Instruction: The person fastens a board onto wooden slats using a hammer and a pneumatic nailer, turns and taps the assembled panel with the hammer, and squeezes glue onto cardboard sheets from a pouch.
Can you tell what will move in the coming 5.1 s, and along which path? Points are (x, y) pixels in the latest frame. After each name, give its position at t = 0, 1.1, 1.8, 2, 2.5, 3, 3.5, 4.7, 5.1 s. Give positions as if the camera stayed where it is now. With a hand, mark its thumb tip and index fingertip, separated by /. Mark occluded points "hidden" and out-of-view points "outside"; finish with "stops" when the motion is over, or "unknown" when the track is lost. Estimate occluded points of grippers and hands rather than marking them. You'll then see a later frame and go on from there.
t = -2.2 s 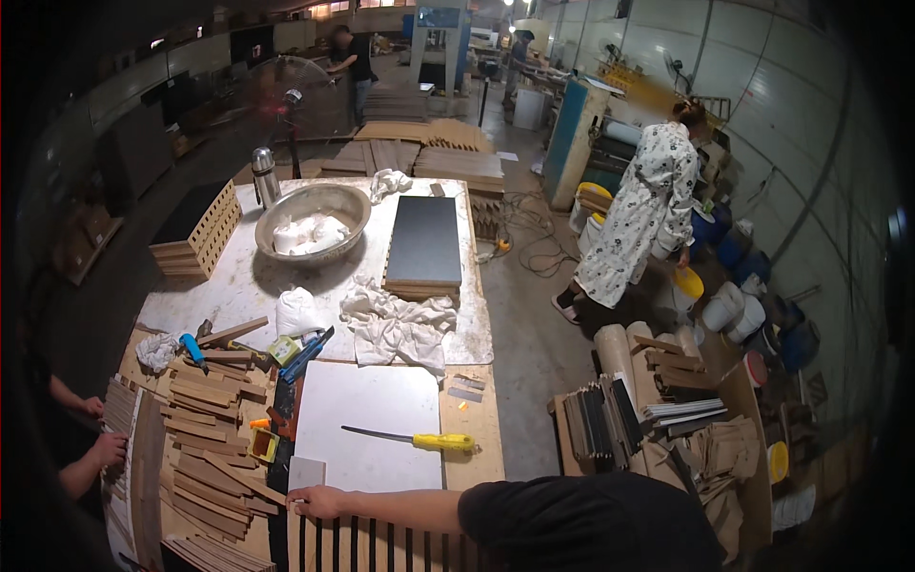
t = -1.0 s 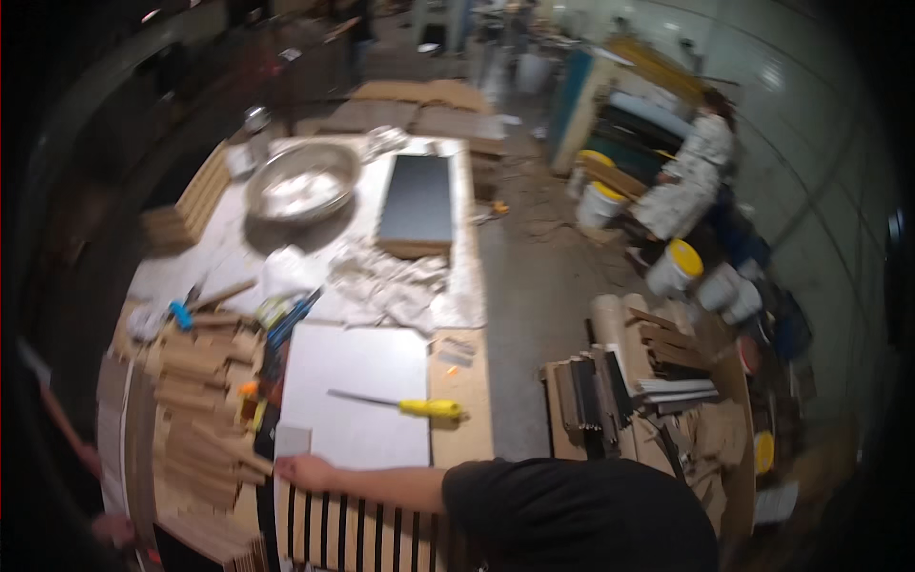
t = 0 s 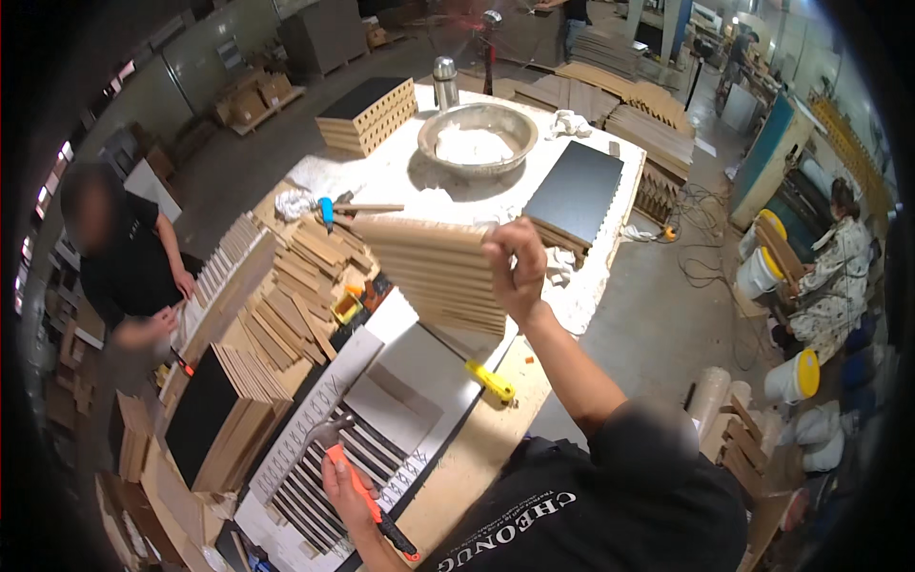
slatted wooden panel with black backing: (436, 275) (438, 253) (536, 277) (565, 314) (487, 360) (493, 362) (500, 363) (455, 318) (485, 329)
orange-handled claw hammer: (357, 483) (417, 282) (431, 381) (417, 414) (415, 461) (414, 353) (415, 319) (443, 401) (398, 384)
left hand: (336, 461)/(341, 446) (430, 285)/(415, 274) (435, 384)/(431, 375) (425, 409)/(418, 396) (422, 455)/(413, 445) (418, 340)/(408, 329) (417, 305)/(408, 302) (409, 344)/(398, 332) (396, 355)/(386, 338)
right hand: (484, 244)/(493, 241) (470, 268)/(466, 241) (527, 211)/(523, 215) (544, 223)/(538, 235) (451, 305)/(458, 289) (448, 316)/(454, 299) (445, 313)/(453, 301) (516, 344)/(527, 336) (489, 310)/(479, 259)

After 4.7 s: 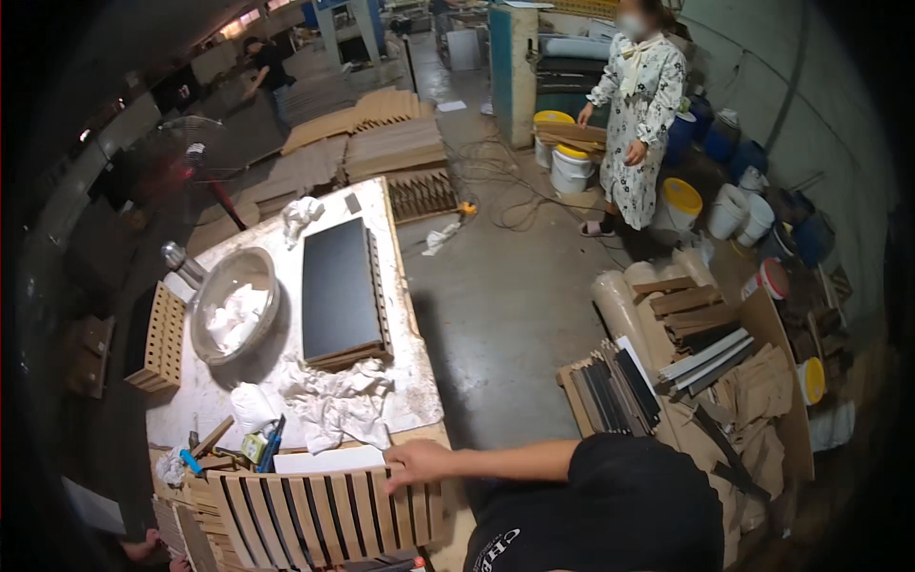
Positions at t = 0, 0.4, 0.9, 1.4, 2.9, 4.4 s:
slatted wooden panel with black backing: (329, 515) (339, 541) (332, 561) (365, 540) (334, 538) (318, 553)
orange-handled claw hammer: (393, 563) outside outside outside (339, 555) outside
left hand: (325, 553)/(311, 546) outside/(306, 566) (314, 570)/(310, 556) outside (315, 530)/(326, 534) (366, 562)/(385, 556)
right hand: (388, 494)/(394, 470) (325, 531)/(284, 487) (289, 529)/(253, 498) (302, 481)/(291, 470) (387, 495)/(382, 484) (384, 528)/(386, 527)

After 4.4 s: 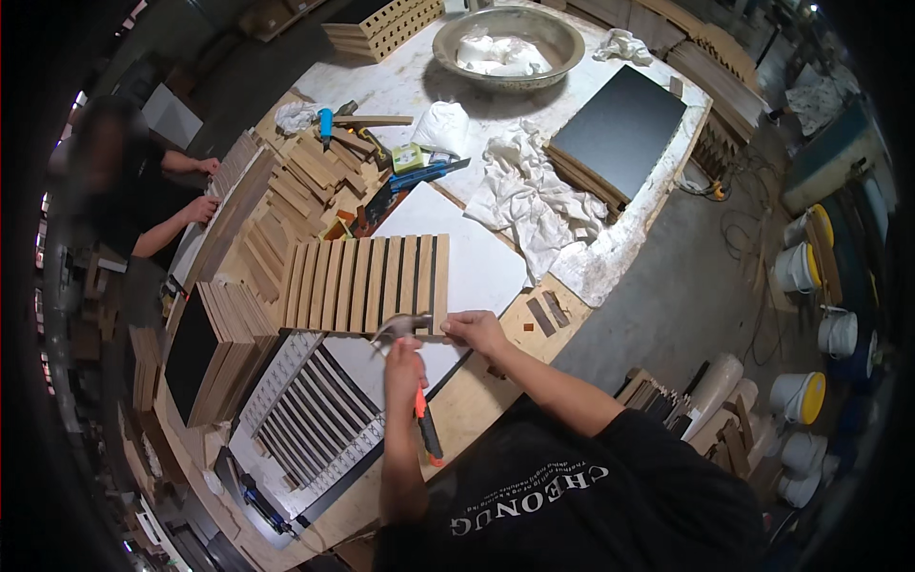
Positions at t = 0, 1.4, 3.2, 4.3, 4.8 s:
slatted wooden panel with black backing: (366, 285) (367, 284) (511, 303) (491, 291) (429, 266)
orange-handled claw hammer: (416, 386) (410, 383) hidden (319, 415) (319, 415)
left hand: (399, 336)/(418, 346) (393, 334)/(402, 345) (451, 305)/(467, 282) (458, 292)/(457, 269) (408, 381)/(399, 376)
right hand: (445, 325)/(445, 325) (435, 328)/(436, 326) (558, 337)/(562, 306) (528, 303)/(502, 285) (395, 254)/(344, 251)

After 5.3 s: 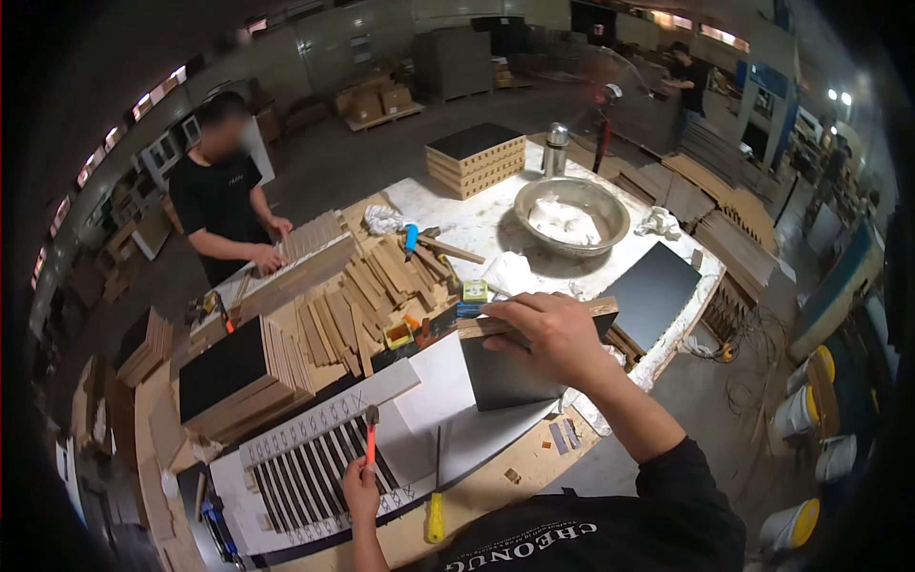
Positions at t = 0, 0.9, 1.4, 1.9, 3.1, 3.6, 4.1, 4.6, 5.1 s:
slatted wooden panel with black backing: (522, 357) (529, 369) (518, 369) (485, 398) (484, 427) (482, 424) (484, 424) (477, 426) (462, 426)
orange-handled claw hammer: (370, 455) (353, 422) (349, 488) stops
blue pneumatic nailer: (217, 528) (217, 528) (200, 526) (202, 524) (573, 395) (554, 403) (550, 404) (559, 403) (520, 419)
left hand: (369, 466)/(365, 463) (366, 426)/(358, 412) (244, 525)/(224, 521) (218, 550)/(204, 537) (527, 422)/(519, 424) (520, 429)/(510, 432) (520, 432)/(509, 430) (531, 430)/(520, 428) (505, 447)/(486, 449)
right hand: (495, 344)/(498, 313) (559, 315)/(562, 291) (633, 345)/(621, 339) (574, 387)/(561, 387) (519, 442)/(517, 435) (519, 445)/(517, 438) (519, 446)/(518, 437) (515, 447)/(515, 439) (534, 440)/(535, 434)

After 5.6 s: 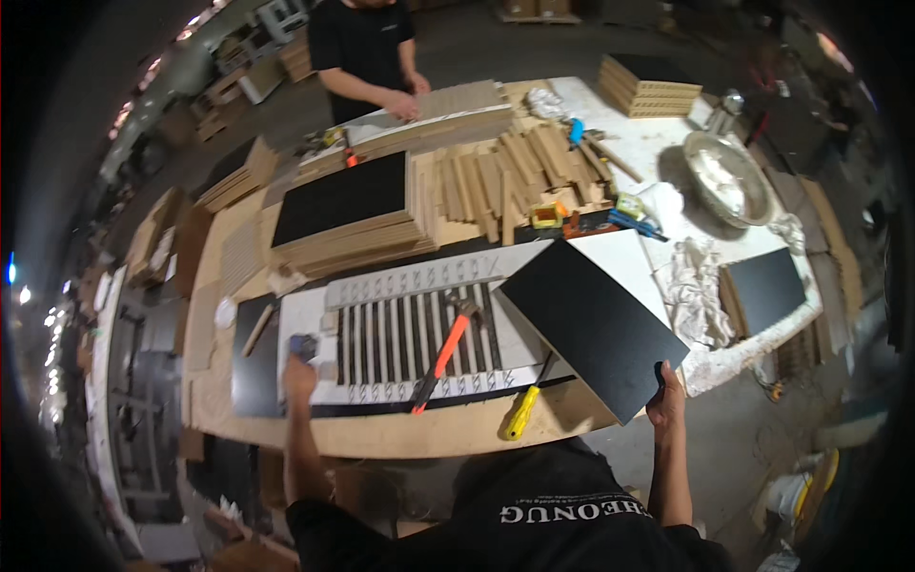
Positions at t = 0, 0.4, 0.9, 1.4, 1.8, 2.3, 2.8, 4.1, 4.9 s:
slatted wooden panel with black backing: (593, 326) (625, 305) (636, 344) (618, 357) (613, 356) (630, 321) (595, 303) (609, 327) (612, 321)
orange-handled claw hammer: (446, 352) (446, 352) (446, 352) (446, 352) (446, 352) (446, 352) (446, 352) (465, 332) (518, 305)
blue pneumatic nailer: (302, 350) (270, 372) stops
left hand: (310, 364)/(296, 356) (396, 313)/(405, 308) (491, 320)/(501, 306) (498, 346)/(504, 334) (513, 361)/(511, 346) (515, 315)/(513, 297) (523, 292)/(532, 290) (456, 308)/(456, 308) (517, 275)/(522, 277)
right hand: (667, 362)/(656, 353) (707, 372)/(711, 350) (694, 401)/(710, 378) (658, 405)/(666, 387) (664, 400)/(669, 386) (683, 384)/(685, 377) (631, 409)/(626, 366) (624, 309)/(636, 289) (621, 295)/(636, 282)

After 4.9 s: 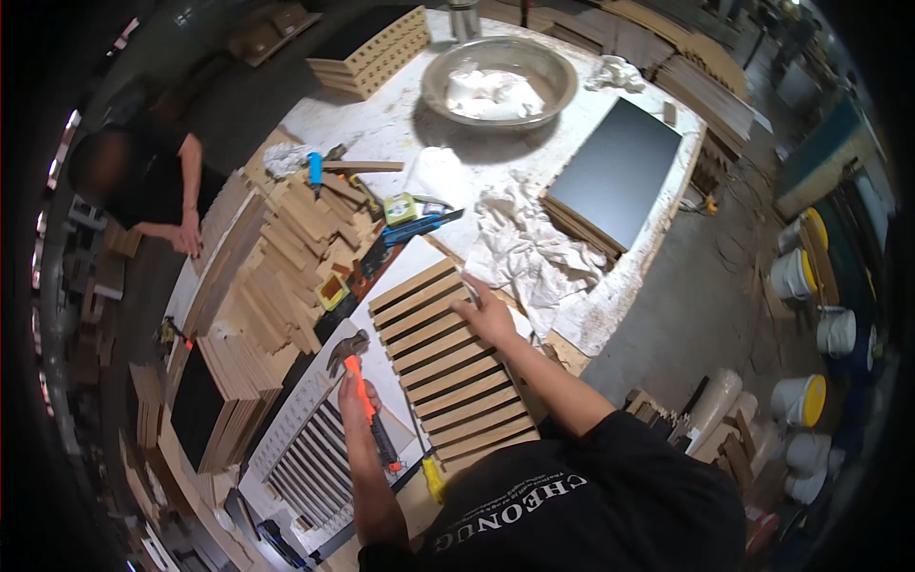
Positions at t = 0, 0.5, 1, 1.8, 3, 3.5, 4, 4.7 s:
slatted wooden panel with black backing: (450, 365) (449, 364) (443, 366) (594, 246) hidden (554, 291) stops
orange-handled claw hammer: (365, 400) (375, 387) (362, 408) (367, 421) (367, 421) (383, 405) (446, 360) (282, 554)
left hand: (348, 370)/(359, 360) (360, 355)/(372, 351) (347, 379)/(357, 377) (490, 302)/(479, 273) unknown
right hand: (456, 310)/(467, 278) (470, 302)/(473, 273) (469, 337)/(468, 317) (609, 243)/(617, 223) (384, 418)/(370, 383) (387, 378)/(359, 359) (448, 329)/(436, 304) (252, 520)/(243, 519)

